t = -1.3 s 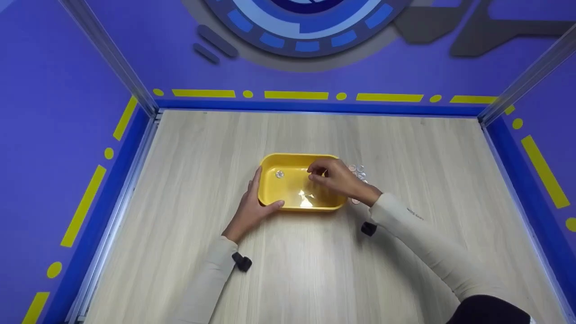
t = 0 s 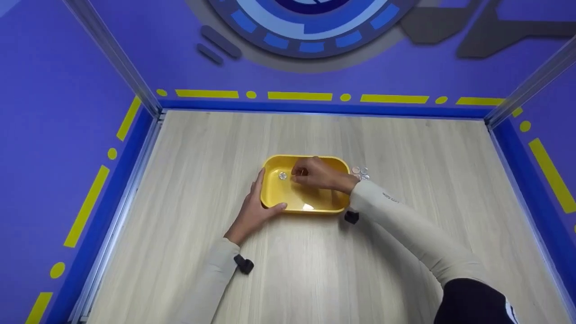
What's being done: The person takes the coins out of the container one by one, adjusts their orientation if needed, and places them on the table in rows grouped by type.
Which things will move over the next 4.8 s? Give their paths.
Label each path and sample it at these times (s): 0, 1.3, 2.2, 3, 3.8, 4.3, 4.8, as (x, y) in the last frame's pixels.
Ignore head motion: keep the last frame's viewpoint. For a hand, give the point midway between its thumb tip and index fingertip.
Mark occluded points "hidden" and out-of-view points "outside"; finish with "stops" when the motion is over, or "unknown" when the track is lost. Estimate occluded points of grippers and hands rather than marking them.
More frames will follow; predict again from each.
silver coin: (283, 176) (281, 178) (279, 185) hidden (325, 187) (349, 192) (368, 206)
right hand: (295, 181) (288, 185) (283, 189) (295, 190) (329, 191) (354, 195) (373, 210)

